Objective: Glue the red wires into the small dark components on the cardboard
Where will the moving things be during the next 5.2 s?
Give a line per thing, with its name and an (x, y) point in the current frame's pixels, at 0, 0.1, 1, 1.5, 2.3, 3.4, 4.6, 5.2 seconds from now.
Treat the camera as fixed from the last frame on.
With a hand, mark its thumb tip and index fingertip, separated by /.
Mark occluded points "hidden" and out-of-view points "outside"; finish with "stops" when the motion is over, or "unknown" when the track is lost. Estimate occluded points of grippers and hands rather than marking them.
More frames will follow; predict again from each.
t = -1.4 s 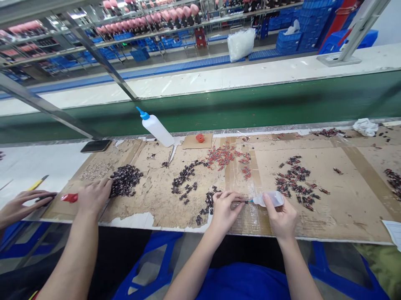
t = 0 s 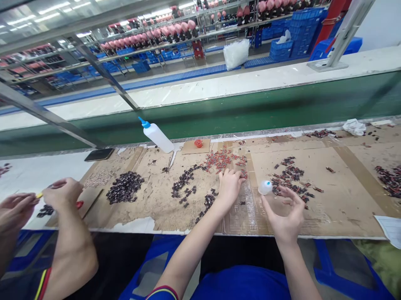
left hand: (244, 179)/(244, 181) (244, 179)/(244, 181) (239, 204)/(244, 203) (243, 205)/(248, 204) (245, 208)/(248, 206) (231, 197)/(238, 200) (239, 201)/(243, 196) (239, 201)/(243, 196)
right hand: (262, 197)/(283, 187) (263, 202)/(278, 194) (252, 204)/(250, 199) (248, 204)/(247, 205) (248, 208)/(248, 205) unknown

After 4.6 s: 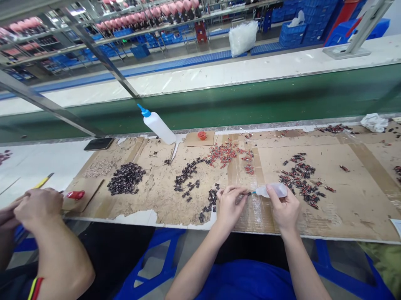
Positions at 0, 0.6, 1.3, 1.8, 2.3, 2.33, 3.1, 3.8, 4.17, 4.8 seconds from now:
small glue bottle with blue tip: (272, 191) (276, 191) (278, 175) stops
short red wire piece: hidden hidden hidden hidden (261, 192) (261, 192) (250, 185) (249, 194) (251, 198) (251, 200)
left hand: (244, 197)/(248, 192) (244, 197)/(248, 192) (250, 170)/(253, 172) (251, 173)/(253, 175) (259, 193)/(262, 190) (257, 194)/(260, 190) (241, 196)/(246, 196) (244, 201)/(248, 198) (245, 202)/(250, 200) (246, 204)/(249, 203)
right hand: (267, 186)/(268, 191) (271, 186)/(271, 189) (269, 177)/(281, 173) (277, 190)/(287, 183) (262, 194)/(260, 191) (262, 194)/(260, 192) (254, 183)/(249, 186) (250, 196)/(249, 194) (251, 200)/(250, 201) (252, 204)/(249, 197)

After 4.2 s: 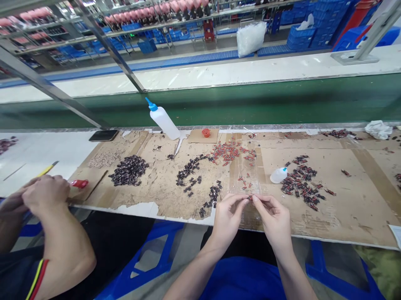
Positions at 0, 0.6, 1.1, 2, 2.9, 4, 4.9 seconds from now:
small glue bottle with blue tip: (278, 175) (278, 175) (278, 175) (278, 178) (276, 199) (271, 198) (273, 185)
left hand: (246, 200)/(251, 198) (247, 202)/(250, 201) (251, 205)/(253, 204) (220, 185)/(224, 187) (243, 202)/(248, 197) (244, 202)/(246, 200) (243, 187)/(247, 190)
right hand: (253, 198)/(251, 199) (253, 202)/(250, 196) (256, 205)/(252, 203) (272, 180)/(280, 177) (271, 195)/(273, 202) (266, 195)/(269, 204) (264, 187)/(283, 188)

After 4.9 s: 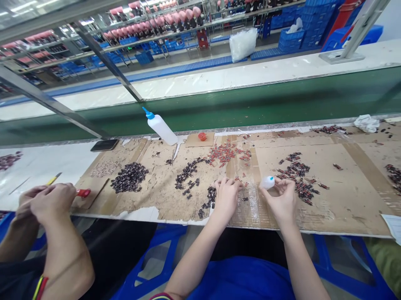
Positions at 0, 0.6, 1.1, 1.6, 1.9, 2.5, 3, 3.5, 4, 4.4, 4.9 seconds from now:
small glue bottle with blue tip: (268, 182) (267, 182) (267, 182) (267, 182) (267, 182) (267, 182) (267, 182) (279, 193) (266, 195) stops
small dark component: (246, 199) (247, 199) (249, 199) (250, 199) (249, 201) (281, 195) hidden hidden hidden hidden hidden
short red wire piece: hidden (255, 199) (252, 197) (251, 198) (250, 199) (283, 196) hidden hidden hidden hidden hidden
left hand: (240, 187)/(244, 189) (251, 200)/(255, 200) (244, 199)/(249, 199) (248, 200)/(250, 200) (246, 203)/(249, 201) (245, 193)/(246, 187) (226, 186)/(230, 188) (240, 200)/(243, 195) stops
right hand: (260, 185)/(278, 184) (256, 199)/(253, 200) (253, 199)/(252, 199) (252, 201)/(250, 202) (252, 203)/(249, 204) (284, 198)/(284, 196) (262, 187)/(269, 181) (276, 190)/(278, 189) (263, 191)/(267, 201) stops

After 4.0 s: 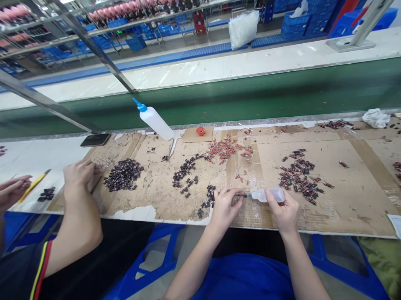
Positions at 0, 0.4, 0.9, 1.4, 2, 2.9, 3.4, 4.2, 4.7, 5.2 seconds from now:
small glue bottle with blue tip: (269, 195) (268, 195) (269, 195) (275, 176) (273, 180) stops
left hand: (240, 198)/(244, 193) (239, 198)/(244, 194) (240, 197)/(244, 194) (235, 185)/(239, 184) (249, 183)/(249, 183) (241, 199)/(243, 192) (244, 196)/(247, 195) (249, 200)/(253, 200) (248, 201)/(252, 201) (230, 188)/(235, 182)
right hand: (265, 190)/(269, 200) (265, 190)/(268, 201) (265, 190)/(269, 200) (267, 181)/(282, 178) (266, 188)/(290, 177) (258, 193)/(255, 192) (251, 196)/(250, 195) (253, 200)/(251, 201) (252, 202)/(252, 196) (301, 193)/(307, 184)

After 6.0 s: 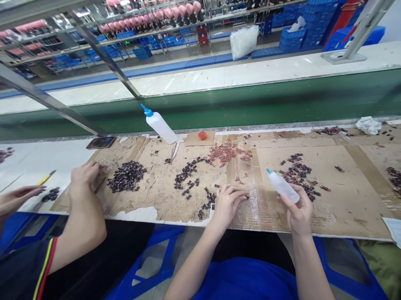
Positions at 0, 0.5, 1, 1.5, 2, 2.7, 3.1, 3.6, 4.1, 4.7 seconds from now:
small glue bottle with blue tip: (283, 187) (278, 195) (271, 197) (271, 196) (270, 195) (266, 177) stops
small dark component: (247, 197) (247, 197) (248, 196) (247, 196) (248, 196) (247, 197) (248, 196) (248, 195) (251, 197) (258, 201)
short red wire piece: hidden hidden hidden hidden hidden (239, 180) (250, 192) (253, 196) (253, 196) (259, 200)
left hand: (244, 197)/(247, 196) (243, 196)/(249, 191) (244, 197)/(247, 193) (243, 197)/(246, 194) (244, 197)/(247, 194) (235, 180)/(237, 181) (246, 192)/(250, 195) (243, 196)/(249, 196) (247, 199)/(250, 197) (255, 203)/(257, 200)
right hand: (280, 192)/(285, 188) (275, 191)/(275, 192) (268, 193)/(268, 201) (268, 192)/(268, 201) (268, 192)/(268, 199) (261, 182)/(276, 172) (253, 195)/(251, 196) (255, 196)/(254, 197) (253, 198)/(251, 200) (260, 202)/(259, 198)

